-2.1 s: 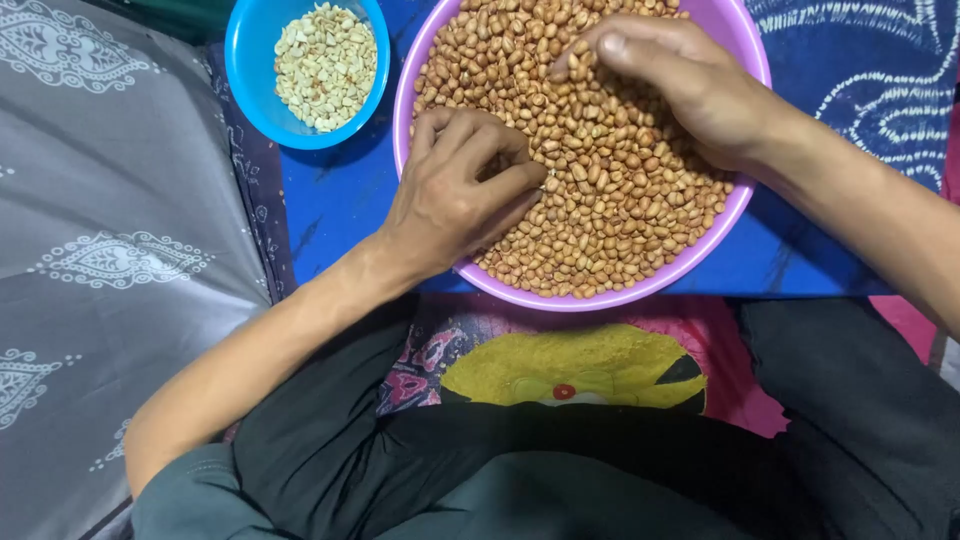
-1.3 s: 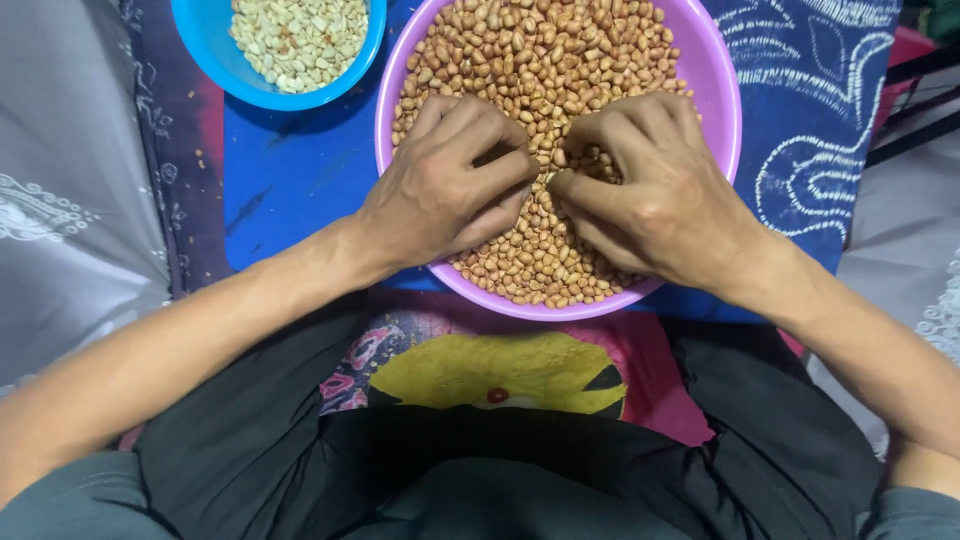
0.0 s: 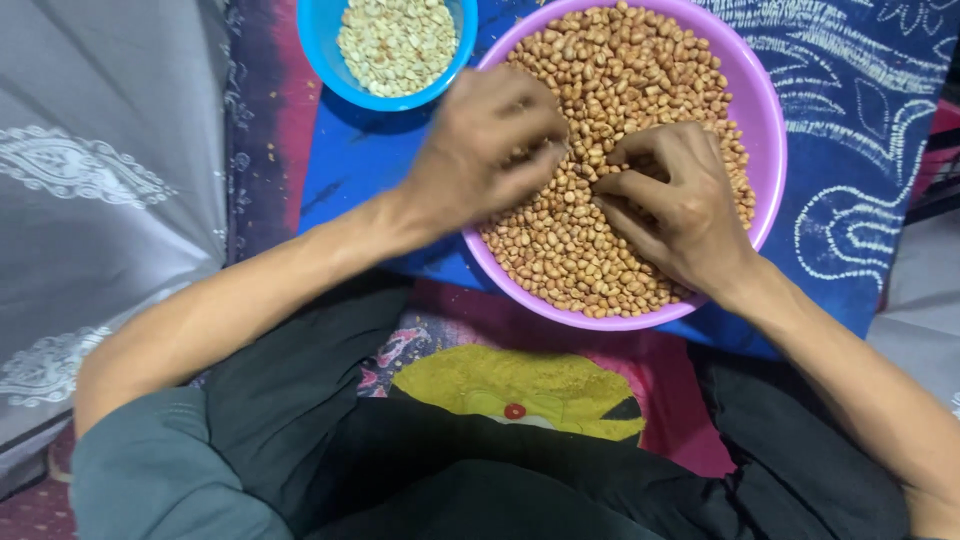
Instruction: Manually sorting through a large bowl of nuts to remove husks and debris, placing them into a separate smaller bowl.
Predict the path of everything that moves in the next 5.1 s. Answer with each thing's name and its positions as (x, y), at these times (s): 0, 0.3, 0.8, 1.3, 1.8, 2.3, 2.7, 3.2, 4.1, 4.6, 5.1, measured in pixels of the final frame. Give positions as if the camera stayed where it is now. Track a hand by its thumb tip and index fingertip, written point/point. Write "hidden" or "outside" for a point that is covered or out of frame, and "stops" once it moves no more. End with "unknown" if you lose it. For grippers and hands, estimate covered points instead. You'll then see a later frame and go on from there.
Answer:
handful of brown peanuts: hidden outside hidden hidden hidden hidden hidden (604, 173) (596, 154) (638, 154) (718, 158)
pale split peanut: (566, 144) (385, 15) hidden hidden hidden hidden hidden hidden hidden hidden hidden
left hand: (560, 140)/(556, 145) (385, 24)/(379, 17) (499, 122)/(502, 95) (614, 309)/(636, 287) (614, 314)/(637, 293) (631, 313)/(636, 296) (637, 278)/(656, 222) (647, 212)/(615, 103) (621, 202)/(598, 83) (601, 190)/(610, 114) (573, 159)/(592, 112)
right hand: (599, 199)/(606, 193) (600, 203)/(606, 193) (601, 204)/(602, 192) (642, 147)/(634, 131) (423, 33)/(410, 17) (602, 48)/(600, 32) (738, 147)/(728, 156) (661, 102)/(651, 176) (669, 113)/(630, 148) (717, 76)/(648, 99) (842, 67)/(697, 121)

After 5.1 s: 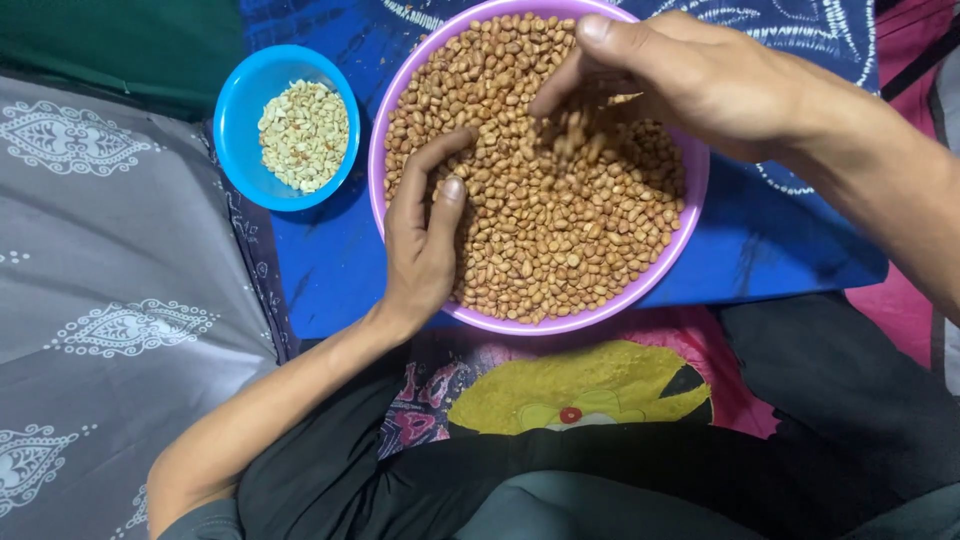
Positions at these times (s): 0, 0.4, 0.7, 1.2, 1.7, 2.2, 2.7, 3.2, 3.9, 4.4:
handful of brown peanuts: hidden hidden hidden hidden hidden hidden hidden (508, 149) (495, 109) (509, 110)
left hand: (455, 184)/(460, 136) (520, 257)/(529, 243) (539, 312)/(539, 307) (527, 240)/(541, 223) (462, 231)/(482, 181) (452, 208)/(471, 150) (445, 206)/(464, 153) (558, 212)/(484, 82) (462, 140)/(449, 81) (424, 129)/(448, 77)
right hand: (596, 37)/(543, 111) (606, 179)/(584, 167) (631, 311)/(612, 302) (592, 207)/(560, 189) (518, 289)/(494, 272) (508, 218)/(477, 221) (544, 161)/(515, 140) (533, 120)/(562, 128) (545, 119)/(518, 91) (578, 56)/(542, 96)

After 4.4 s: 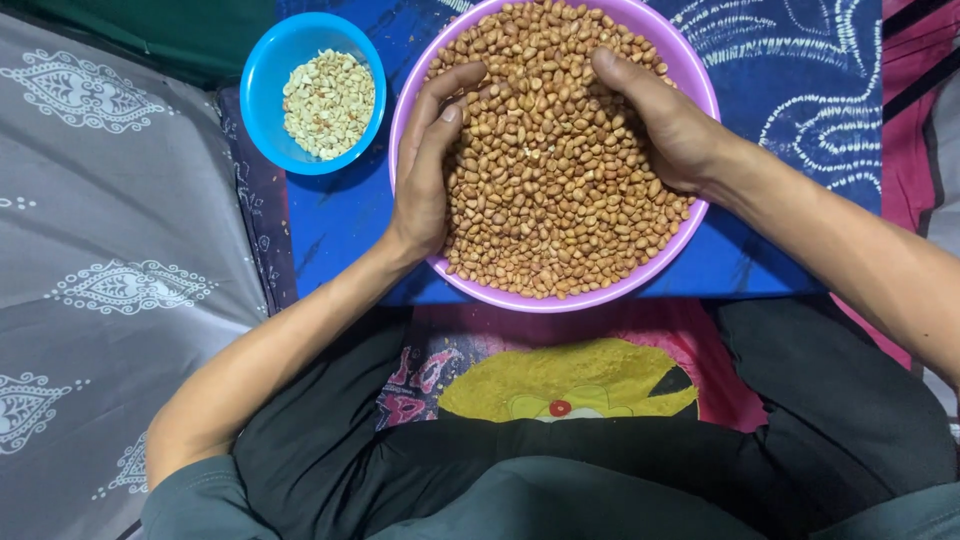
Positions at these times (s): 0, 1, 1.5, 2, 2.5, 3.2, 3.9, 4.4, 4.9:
handful of brown peanuts: (537, 108) (546, 133) (556, 122) (545, 129) (542, 127) (544, 136) (545, 139) (585, 126) (567, 148)
left hand: (457, 118)/(481, 72) (540, 174)/(525, 101) (498, 143)/(496, 90) (542, 178)/(518, 88) (508, 144)/(511, 113) (516, 159)/(520, 117) (524, 183)/(519, 107) (517, 181)/(521, 123) (503, 223)/(528, 204)
right hand: (607, 60)/(566, 99) (573, 166)/(548, 116) (572, 166)/(546, 113) (569, 153)/(548, 112) (564, 156)/(553, 137) (566, 169)/(549, 131) (568, 179)/(551, 133) (566, 151)/(558, 134) (589, 181)/(579, 156)

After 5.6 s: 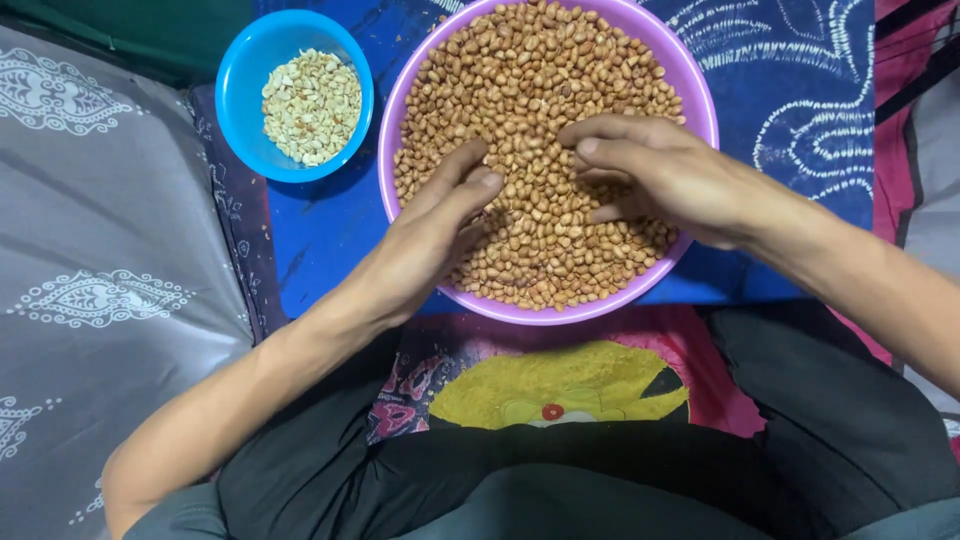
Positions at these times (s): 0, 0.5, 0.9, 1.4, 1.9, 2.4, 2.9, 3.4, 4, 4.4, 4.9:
handful of brown peanuts: (537, 180) (547, 148) (542, 142) (542, 140) (545, 143) (543, 148) (549, 138) (548, 144) (571, 146) stops
left hand: (489, 181)/(488, 143) (495, 158)/(512, 110) (493, 168)/(501, 105) (494, 174)/(502, 108) (500, 184)/(506, 111) (497, 168)/(506, 109) (481, 163)/(499, 99) (507, 179)/(496, 110) (515, 181)/(507, 106) (498, 169)/(509, 113) (461, 133)/(467, 107)
right hand: (592, 151)/(560, 140) (609, 88)/(566, 109) (606, 147)/(565, 104) (585, 165)/(551, 107) (603, 151)/(565, 100) (584, 136)/(555, 114) (620, 121)/(564, 99) (613, 130)/(556, 107) (614, 139)/(558, 115) (587, 165)/(550, 122) (591, 163)/(552, 118)

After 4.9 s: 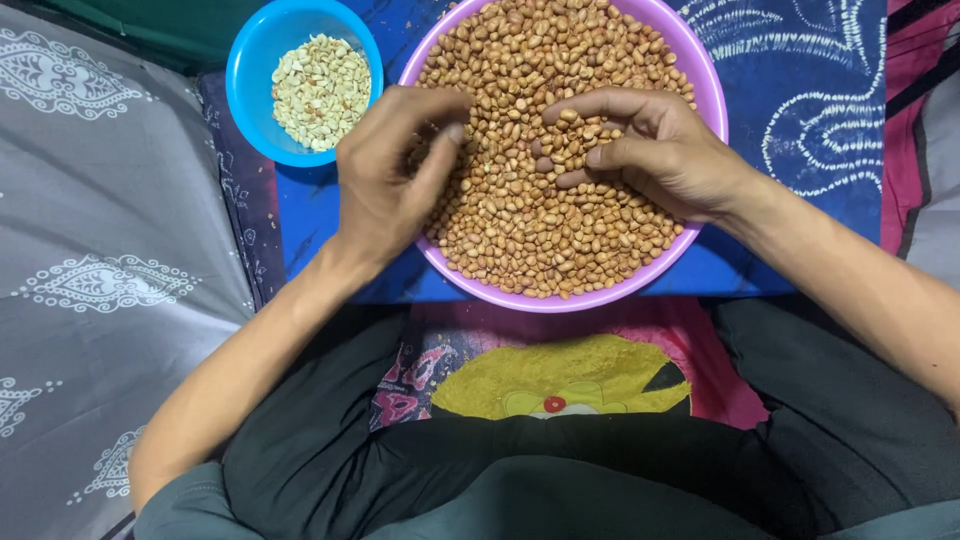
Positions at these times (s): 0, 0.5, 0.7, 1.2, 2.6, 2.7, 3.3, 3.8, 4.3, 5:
left hand: (462, 128)/(468, 102) (484, 163)/(483, 157) (493, 158)/(488, 152) (328, 107)/(326, 81) (503, 150)/(491, 150) (506, 148)/(494, 145) (475, 132)/(475, 125) (463, 130)/(454, 56) (473, 165)/(456, 68) (447, 117)/(468, 79)
right hand: (592, 160)/(554, 114) (592, 159)/(553, 116) (594, 159)/(552, 117) (628, 80)/(614, 116) (623, 84)/(603, 109) (620, 85)/(604, 114) (619, 82)/(571, 105) (623, 81)/(571, 106) (630, 75)/(576, 101) (629, 73)/(585, 98)

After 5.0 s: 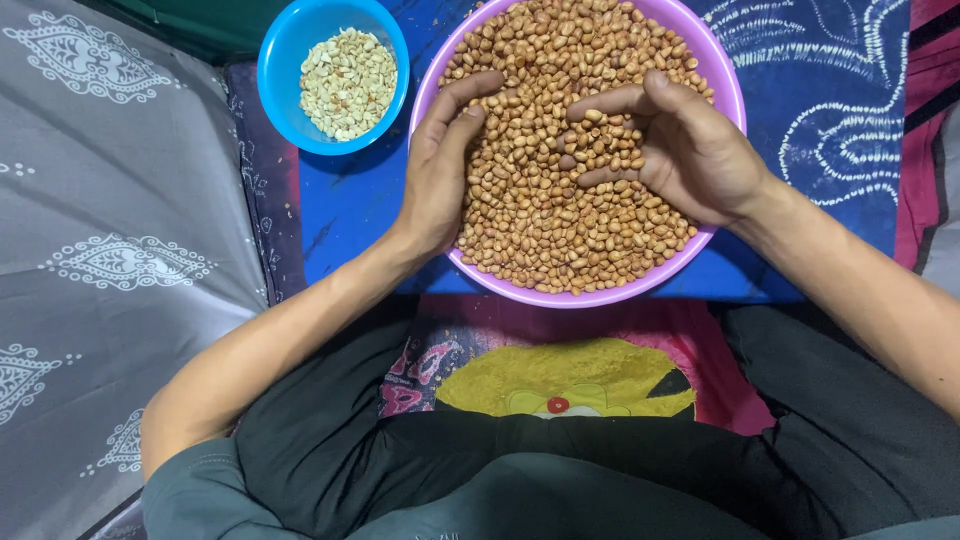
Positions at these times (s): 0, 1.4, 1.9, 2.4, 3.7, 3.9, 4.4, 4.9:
handful of brown peanuts: (603, 143) hidden (573, 135) hidden hidden hidden hidden hidden
pale split peanut: hidden hidden hidden hidden hidden (533, 124) (534, 110) (368, 66)
left hand: (478, 116)/(500, 82) (484, 120)/(507, 86) (462, 115)/(502, 78) (456, 113)/(503, 75) (531, 142)/(527, 127) (533, 142)/(530, 134) (528, 123)/(533, 118) (360, 74)/(357, 68)
right hand: (658, 80)/(614, 102) (675, 108)/(657, 75) (613, 61)/(549, 93) (719, 22)/(647, 38) (620, 104)/(594, 88) stops

